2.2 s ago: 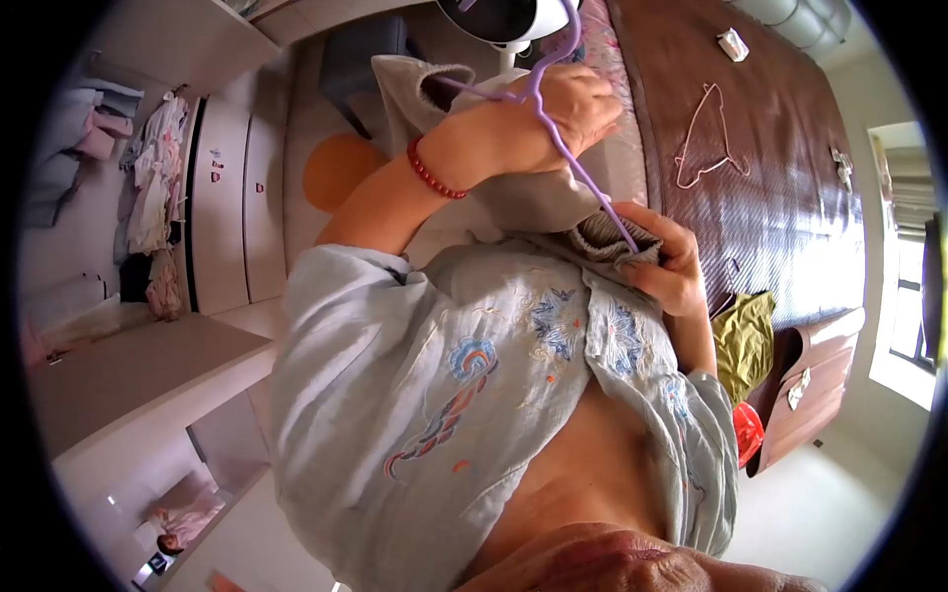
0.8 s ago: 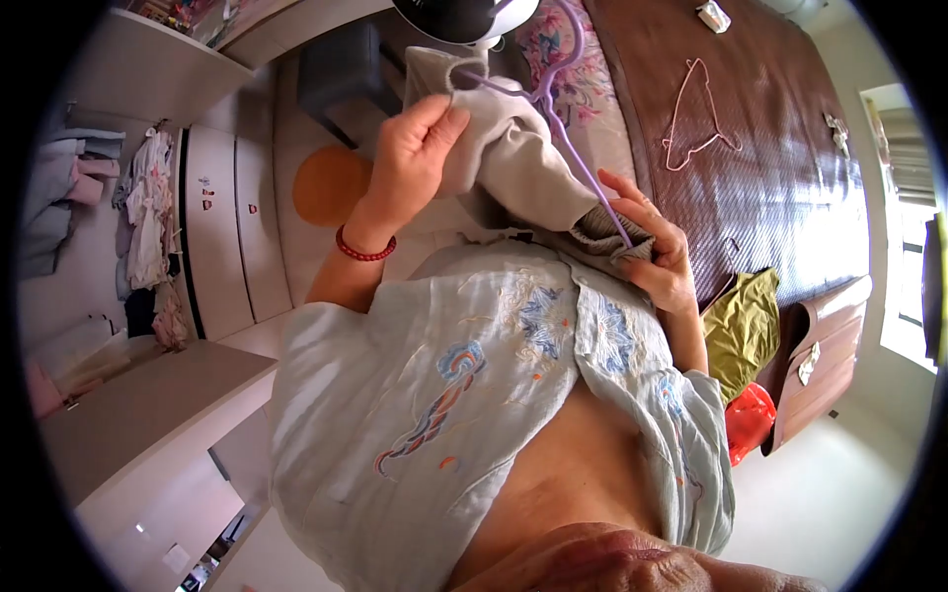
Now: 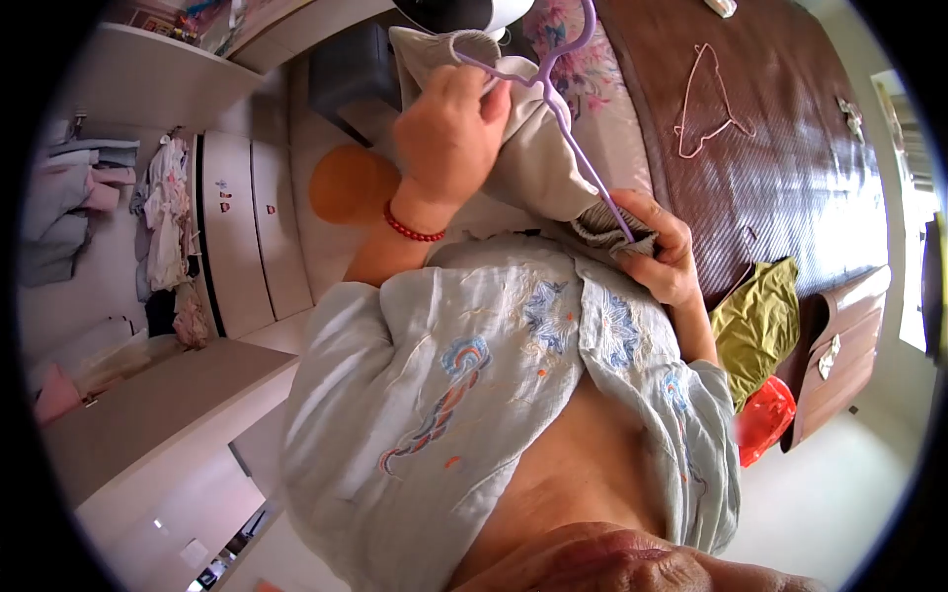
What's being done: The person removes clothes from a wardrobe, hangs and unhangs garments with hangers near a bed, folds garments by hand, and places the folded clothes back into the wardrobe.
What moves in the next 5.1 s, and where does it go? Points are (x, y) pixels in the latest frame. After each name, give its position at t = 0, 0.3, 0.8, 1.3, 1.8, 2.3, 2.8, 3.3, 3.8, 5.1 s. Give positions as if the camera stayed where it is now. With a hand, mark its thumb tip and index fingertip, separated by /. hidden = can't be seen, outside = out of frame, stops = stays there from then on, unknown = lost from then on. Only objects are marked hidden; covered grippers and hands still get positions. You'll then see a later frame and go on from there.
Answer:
beige trousers: (530, 163) (540, 174) (555, 174) (555, 159) (587, 156) (634, 155) (684, 192) (672, 212) (636, 211) (628, 158)
purple hanger: (554, 101) (532, 112) (497, 134) (581, 90) (632, 62) (782, 118) (747, 89) (707, 167) (691, 206) (780, 257)
left hand: (502, 84)/(485, 80) (479, 59)/(474, 46) (485, 111)/(516, 69) (467, 54)/(440, 29) (523, 100)/(500, 84) (364, 173)/(413, 115) outside (647, 40)/(640, 39) (588, 58)/(606, 65) (619, 61)/(646, 63)
right hand: (627, 256)/(608, 197) (643, 271)/(613, 210) (686, 276)/(648, 219) (682, 268)/(658, 193) (698, 247)/(684, 171) (785, 212)/(788, 153) (771, 308)/(783, 222) (733, 337)/(736, 262) (748, 230)/(729, 222) (676, 208)/(699, 154)

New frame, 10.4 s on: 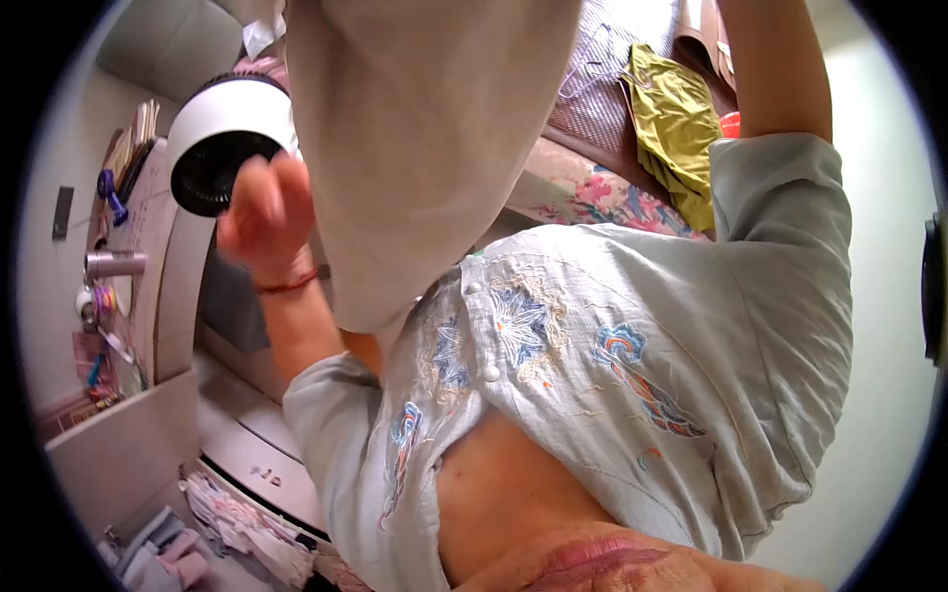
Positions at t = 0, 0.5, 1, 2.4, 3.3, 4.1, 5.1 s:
beige trousers: hidden hidden hidden outside (419, 71) (426, 79) (341, 37)
purple hanger: (595, 71) (595, 71) (595, 71) outside outside (423, 136) (389, 214)

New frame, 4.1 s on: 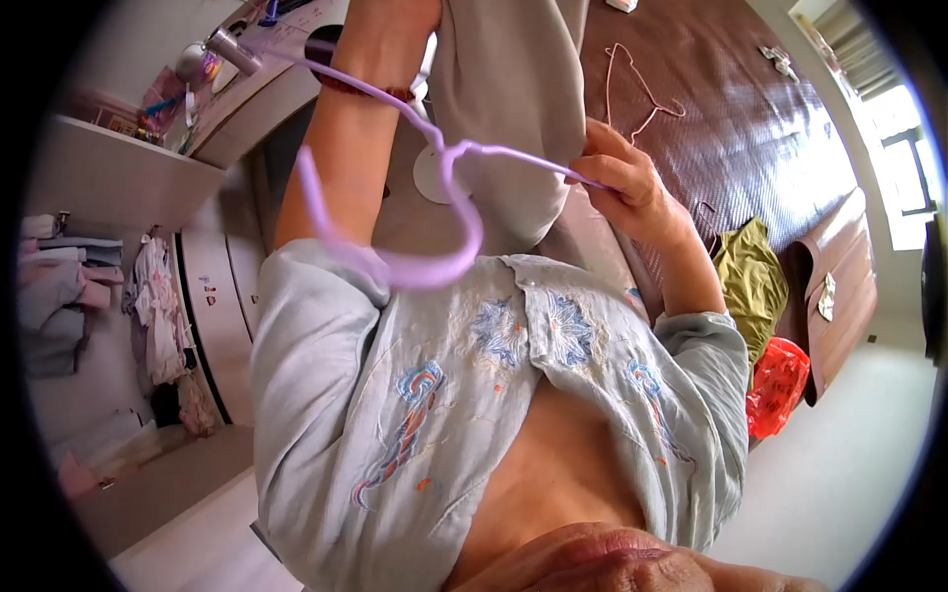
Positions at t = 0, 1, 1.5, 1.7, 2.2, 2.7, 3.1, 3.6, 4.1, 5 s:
beige trousers: (507, 111) (445, 38) (445, 88) (458, 110) (487, 160) (547, 144) (526, 136) (538, 140) (530, 139) (592, 108)
purple hanger: (447, 152) (352, 188) (375, 158) (432, 126) (546, 77) (654, 70) (761, 68) (719, 115) (659, 61) (712, 108)
right hand: (589, 175)/(568, 164) (530, 203)/(481, 190) (539, 195)/(492, 179) unknown

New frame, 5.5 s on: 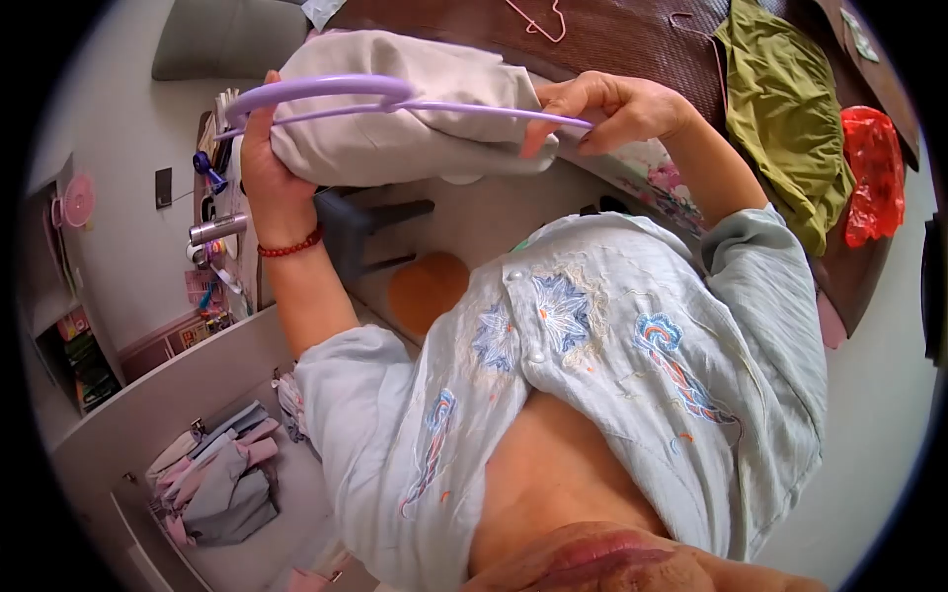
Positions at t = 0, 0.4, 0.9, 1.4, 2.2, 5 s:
beige trousers: (407, 118) (402, 144) (398, 186) (432, 196) (468, 200) hidden
purple hanger: (403, 107) (385, 240) (418, 139) (440, 155) (437, 20) hidden
left hand: (254, 85)/(286, 67) (254, 128)/(285, 102) (308, 185)/(314, 149) (355, 189)/(368, 165) (319, 131)/(313, 149) unknown
right hand: (597, 156)/(528, 150) (554, 144)/(490, 123) (553, 190)/(531, 181) (554, 257)/(533, 211) (630, 146)/(568, 134) unknown

